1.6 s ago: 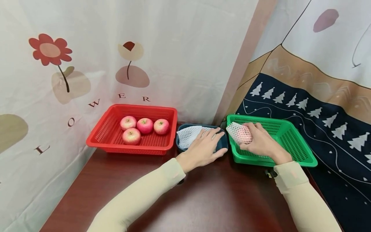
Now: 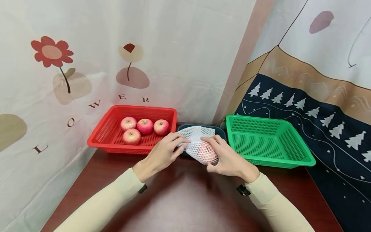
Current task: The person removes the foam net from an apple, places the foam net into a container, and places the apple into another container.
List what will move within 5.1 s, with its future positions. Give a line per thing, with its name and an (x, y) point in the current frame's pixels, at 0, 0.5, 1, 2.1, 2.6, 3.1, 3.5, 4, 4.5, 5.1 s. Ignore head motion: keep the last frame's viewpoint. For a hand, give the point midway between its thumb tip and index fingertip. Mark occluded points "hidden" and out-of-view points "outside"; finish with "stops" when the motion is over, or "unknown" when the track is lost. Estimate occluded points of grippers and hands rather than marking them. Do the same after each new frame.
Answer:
red-yellow apple: (208, 152) (203, 155) (201, 158) (198, 157) (195, 155) (193, 155) (189, 153) (187, 152) (184, 150) (182, 151)
white foam net: (202, 151) (199, 155) (199, 158) (199, 157) (198, 156) (197, 155) (194, 155) (194, 154) (189, 152) (186, 152)
left hand: (183, 146) (182, 151) (189, 156) (189, 159) (188, 155) (186, 156) (184, 154) (182, 153) (178, 151) (178, 152)
right hand: (199, 152) (195, 154) (194, 157) (194, 158) (196, 157) (194, 158) (194, 157) (199, 154) (196, 154) (192, 155)

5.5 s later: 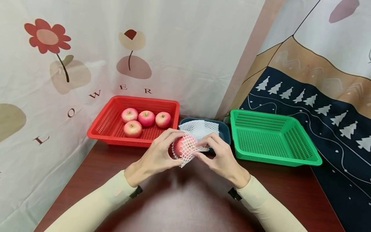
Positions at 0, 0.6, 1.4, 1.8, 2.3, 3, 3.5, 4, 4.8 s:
right hand: (191, 152) (191, 152) (191, 152) (191, 154) (190, 151) (191, 152) (193, 152) (195, 149) (196, 146)

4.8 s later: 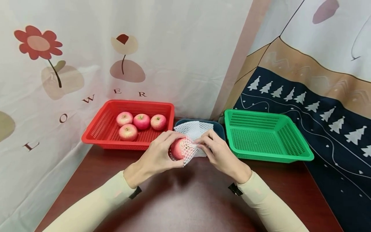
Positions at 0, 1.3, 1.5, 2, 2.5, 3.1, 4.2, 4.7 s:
red-yellow apple: (181, 148) (180, 143) (178, 141) (170, 136) (167, 135) (164, 133) (162, 130) (160, 129)
white foam net: (191, 150) (199, 148) (197, 148) (198, 137) (195, 133) stops
left hand: (180, 150) (177, 144) (173, 141) (167, 135) (164, 134) (161, 131) (159, 128) (157, 127)
right hand: (191, 146) (197, 140) (197, 139) (206, 135) (208, 126) (199, 141) (196, 151) (196, 145)

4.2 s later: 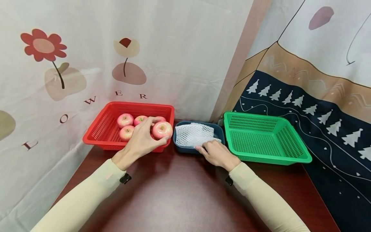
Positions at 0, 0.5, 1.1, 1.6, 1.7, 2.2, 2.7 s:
red-yellow apple: (162, 131) (160, 130) (156, 127) (153, 126) (153, 126) (150, 128) hidden
left hand: (160, 129) (158, 128) (153, 126) (150, 125) (150, 125) (147, 126) unknown
right hand: (195, 152) (196, 146) (199, 142) (205, 139) (207, 139) (216, 135) unknown

